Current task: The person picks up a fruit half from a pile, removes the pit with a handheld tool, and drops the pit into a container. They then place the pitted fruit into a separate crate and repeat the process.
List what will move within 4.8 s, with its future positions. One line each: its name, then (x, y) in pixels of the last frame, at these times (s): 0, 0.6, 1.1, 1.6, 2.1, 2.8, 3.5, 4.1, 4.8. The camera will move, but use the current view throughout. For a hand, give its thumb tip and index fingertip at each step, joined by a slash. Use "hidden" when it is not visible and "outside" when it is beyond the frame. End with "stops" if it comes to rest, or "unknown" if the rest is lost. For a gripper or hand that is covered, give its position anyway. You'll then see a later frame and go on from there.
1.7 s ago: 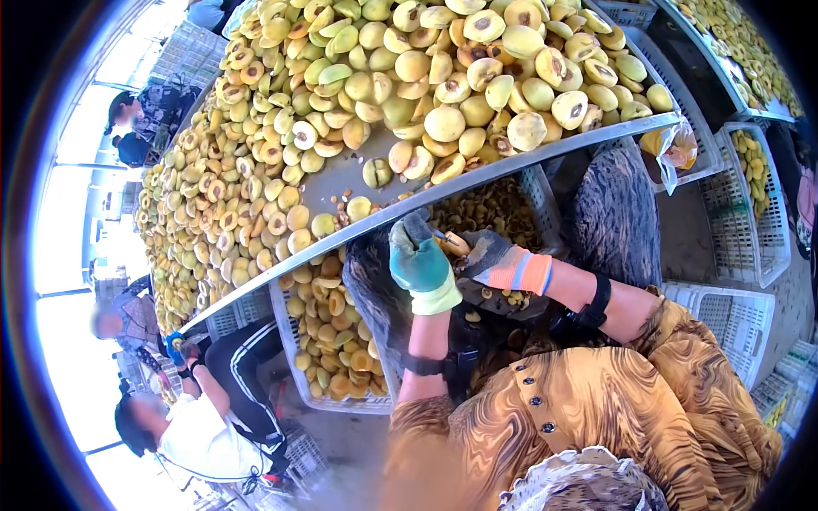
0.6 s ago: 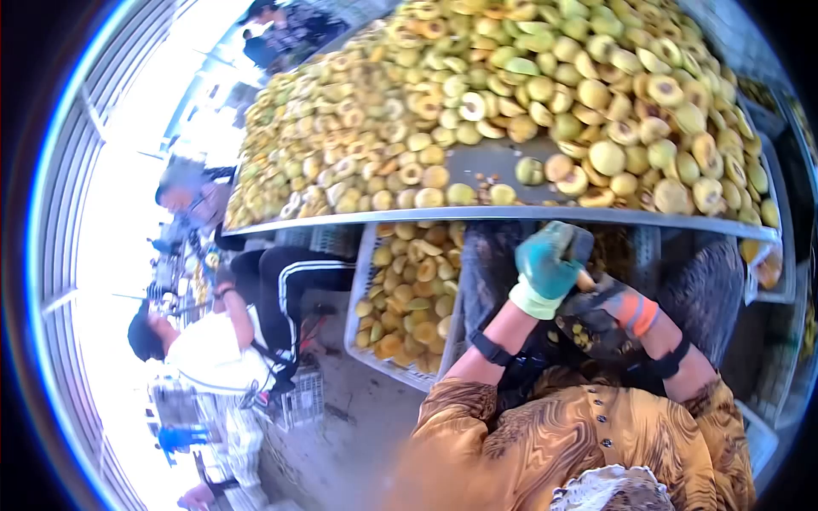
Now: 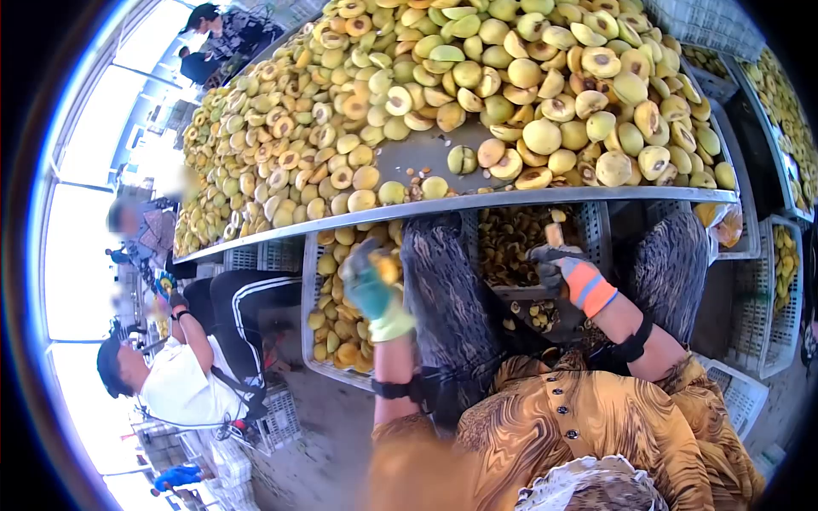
wooden-handled pitting tool: (555, 234) (539, 241) (549, 239) (535, 231) (534, 247) (547, 245) (537, 245) (539, 276) (538, 256)
yellow-green peach half: (461, 160) (461, 160) (461, 154) (499, 219) (505, 220) (514, 221) (421, 246) (502, 240) hidden
left hand: (362, 252)/(369, 243) (411, 189)/(405, 191) (475, 159)/(465, 138) (490, 198)/(501, 194) (531, 208)/(530, 203) (500, 192)/(528, 191) (404, 232)/(419, 217) (493, 226)/(497, 218) (416, 139)/(387, 115)
right hand: (537, 249)/(531, 253) (523, 261)/(524, 261) (539, 260)/(532, 250) (530, 252)/(526, 229) (525, 276)/(521, 257) (539, 270)/(538, 266) (525, 263)/(517, 251) (538, 305)/(542, 319) (540, 276)/(533, 264)

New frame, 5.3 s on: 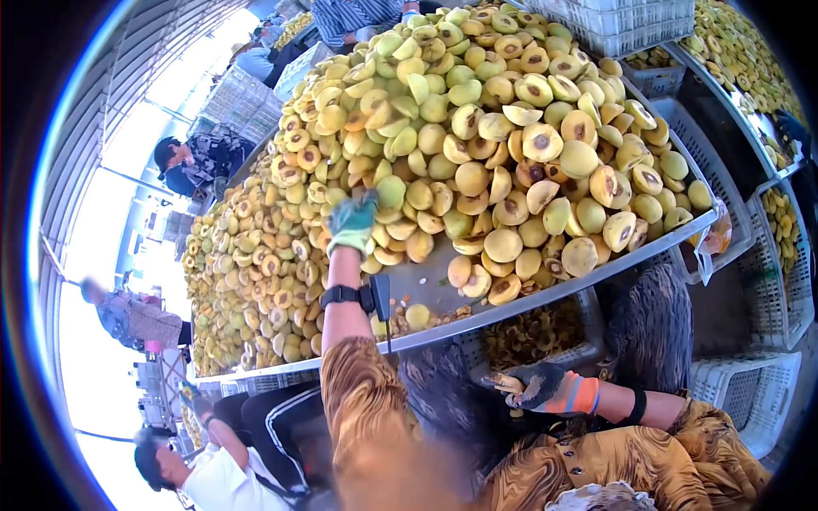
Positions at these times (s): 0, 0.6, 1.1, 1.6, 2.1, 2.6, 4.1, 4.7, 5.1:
wooden-handled pitting tool: (506, 383) (510, 388) (512, 396) (509, 400) (516, 402) (521, 388) (520, 351) (511, 361) (509, 368)
yellow-orange peach half: hidden hidden hidden hidden hidden hidden (498, 380) (492, 368) (495, 362)
left hand: (377, 194)/(364, 196) (427, 130)/(397, 105) (444, 181)/(429, 173) (451, 250)/(433, 221) (491, 176)/(467, 164) (457, 225)/(446, 232) (490, 366)/(488, 357) (480, 357)/(478, 347) (484, 356)/(484, 345)
right hand: (510, 400)/(504, 391) (515, 402)/(497, 391) (520, 409)/(507, 400) (517, 411)/(511, 406) (525, 419)/(512, 409) (524, 409)/(513, 399) (512, 377)/(504, 352) (507, 386)/(499, 369) (504, 393)/(499, 380)

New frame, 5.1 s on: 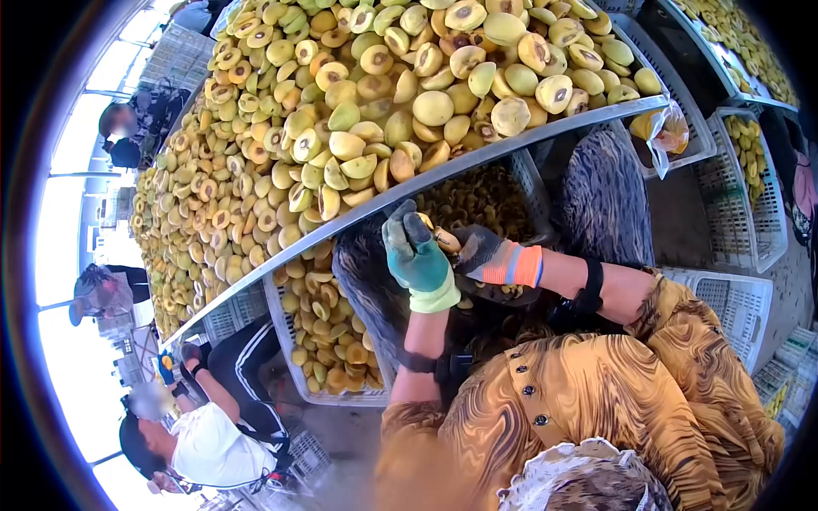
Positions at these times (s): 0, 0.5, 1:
wooden-handled pitting tool: (445, 239) (452, 249) (453, 265)
yellow-orange peach half: (424, 225) (432, 237) (440, 250)
left hand: (411, 216)/(412, 208) (422, 217)/(421, 210) (436, 233)/(440, 230)
right hand: (441, 266)/(435, 255) (457, 272)/(463, 278) (466, 296)/(466, 306)

